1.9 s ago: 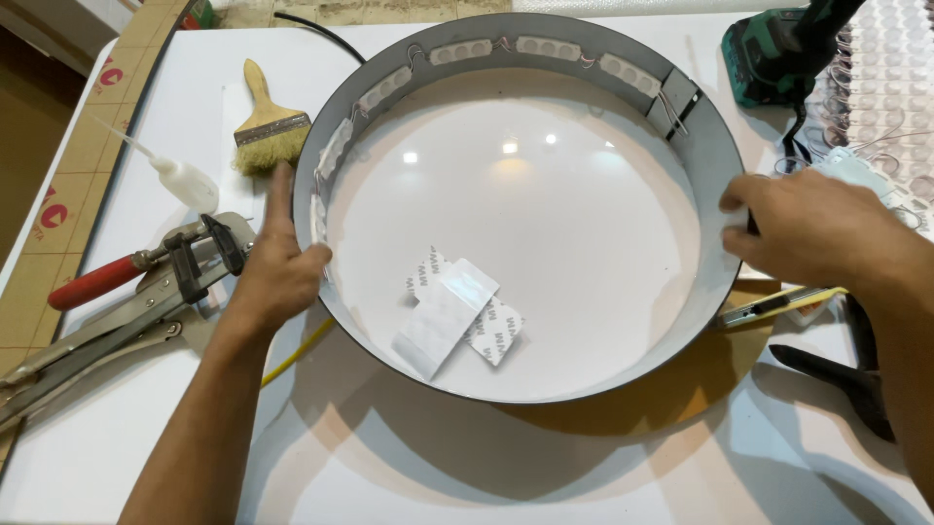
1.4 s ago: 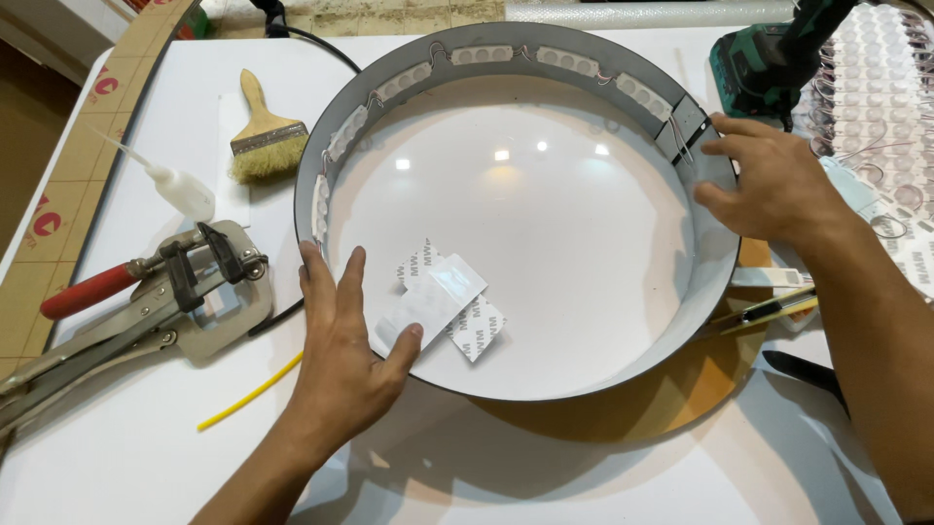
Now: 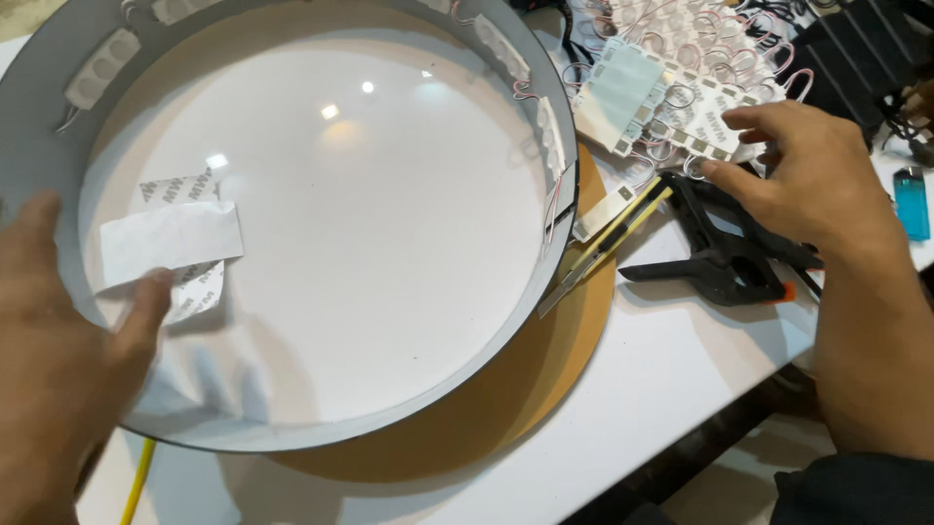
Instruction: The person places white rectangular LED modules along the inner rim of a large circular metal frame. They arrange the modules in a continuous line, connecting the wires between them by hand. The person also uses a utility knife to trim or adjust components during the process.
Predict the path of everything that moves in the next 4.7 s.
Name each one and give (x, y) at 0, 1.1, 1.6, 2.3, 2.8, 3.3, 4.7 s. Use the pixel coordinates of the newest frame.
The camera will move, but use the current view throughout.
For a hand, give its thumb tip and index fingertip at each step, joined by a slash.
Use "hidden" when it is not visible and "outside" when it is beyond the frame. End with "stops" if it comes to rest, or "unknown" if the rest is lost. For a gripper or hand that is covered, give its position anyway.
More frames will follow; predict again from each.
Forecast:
large circular gray metal frame: (285, 197) (283, 205) (289, 199) (289, 199) (304, 184) (295, 197) (277, 231)
short string of white LED modules: (620, 96) (724, 27) (627, 162) (325, 251) (312, 302) (264, 316) (155, 359)
left hand: (207, 295)/(106, 205) (437, 409)/(407, 377) (574, 107)/(561, 168) (248, 247)/(275, 250) (249, 313)/(202, 271) (99, 411)/(27, 301) (346, 342)/(353, 322)
right hand: (709, 166)/(728, 121) outside (657, 42)/outside (519, 162)/(490, 137) (448, 197)/(433, 183) (450, 282)/(416, 243) (476, 351)/(478, 351)

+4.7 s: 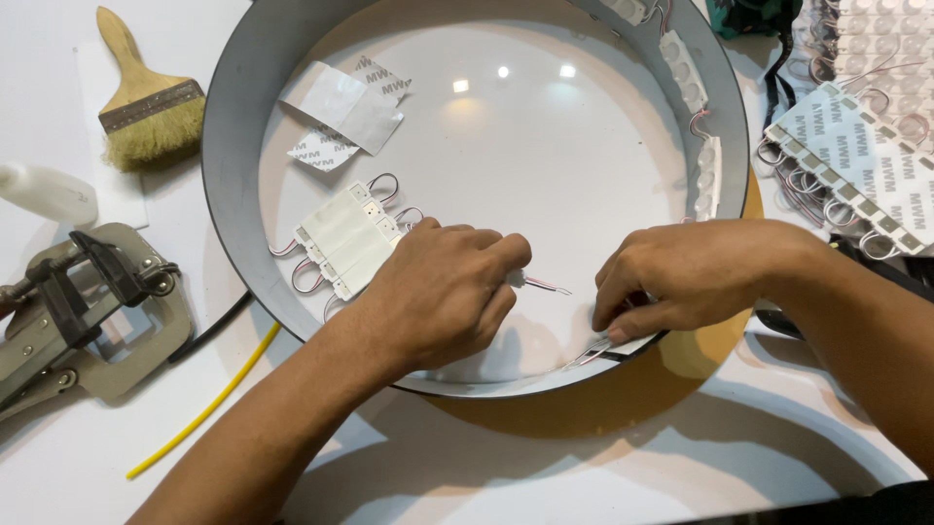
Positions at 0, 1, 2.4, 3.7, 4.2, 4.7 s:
large circular gray metal frame: (476, 168) (500, 172) (500, 172) (500, 172) (500, 172) (506, 166)
short string of white LED modules: (353, 241) (358, 239) (380, 255) (383, 257) (383, 253) (375, 239)
left hand: (504, 286)/(511, 271) (524, 315)/(517, 304) (545, 311)/(535, 313) (578, 325)/(571, 325) (579, 341)/(555, 357) (324, 324)/(299, 215)
right hand: (612, 341)/(606, 344) (603, 337)/(614, 346) (596, 335)/(601, 343) (588, 316)/(597, 340) (580, 317)/(586, 347) (565, 323)/(579, 347)

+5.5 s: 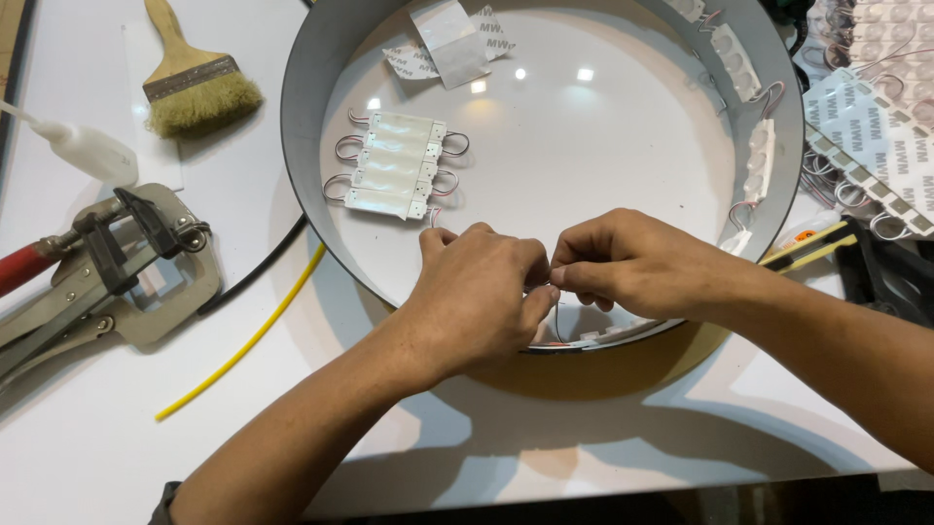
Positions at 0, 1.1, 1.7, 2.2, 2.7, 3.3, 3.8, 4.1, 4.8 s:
left hand: (546, 297)/(539, 285) (539, 304)/(539, 303) (543, 309)/(530, 296) (537, 293)/(528, 291) stops
right hand: (556, 275)/(568, 301) (545, 284)/(559, 286) (545, 290)/(559, 293) (560, 278)/(572, 301) (575, 283)/(575, 275) (554, 280)/(569, 304) (541, 278)/(558, 278) (553, 277)/(584, 300) (543, 282)/(558, 285)

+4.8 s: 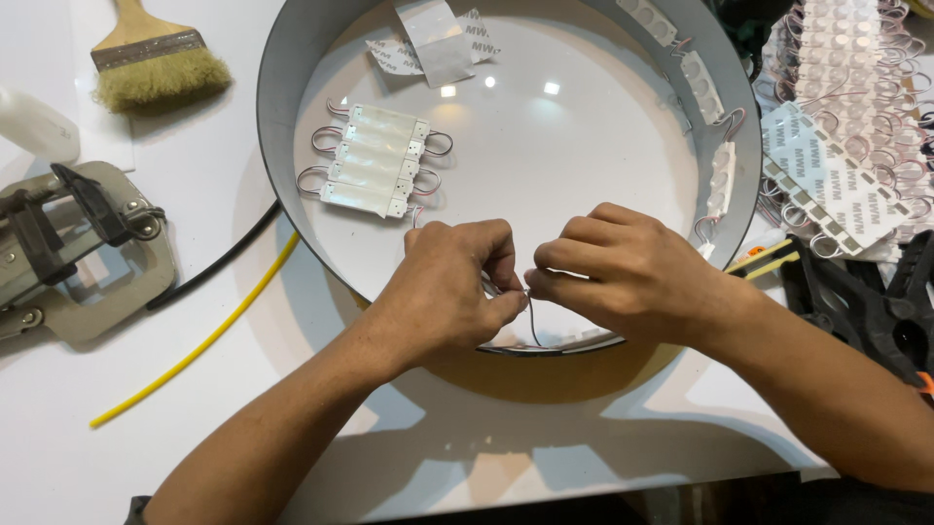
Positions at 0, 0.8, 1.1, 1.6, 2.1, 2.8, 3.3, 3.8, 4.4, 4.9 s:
right hand: (527, 284)/(540, 288) (528, 278)/(540, 282) (525, 288)/(546, 293) (538, 276)/(540, 278) (532, 287)/(546, 291) (536, 273)/(557, 291) (539, 283)/(544, 295) (548, 265)/(552, 273) (542, 272)/(555, 292) (536, 293)/(534, 290)

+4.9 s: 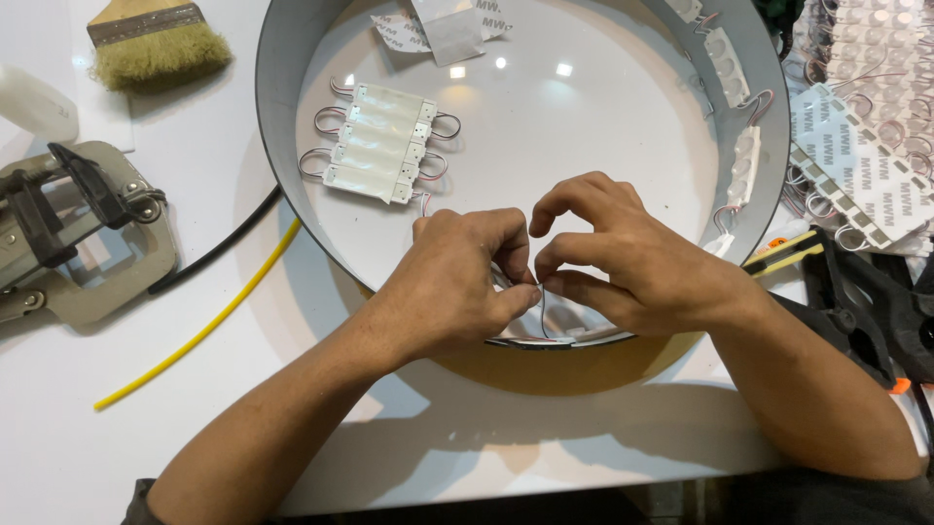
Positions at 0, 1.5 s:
left hand: (528, 291)/(513, 281) (486, 305)/(519, 303)
right hand: (545, 284)/(543, 281) (541, 361)/(531, 345)

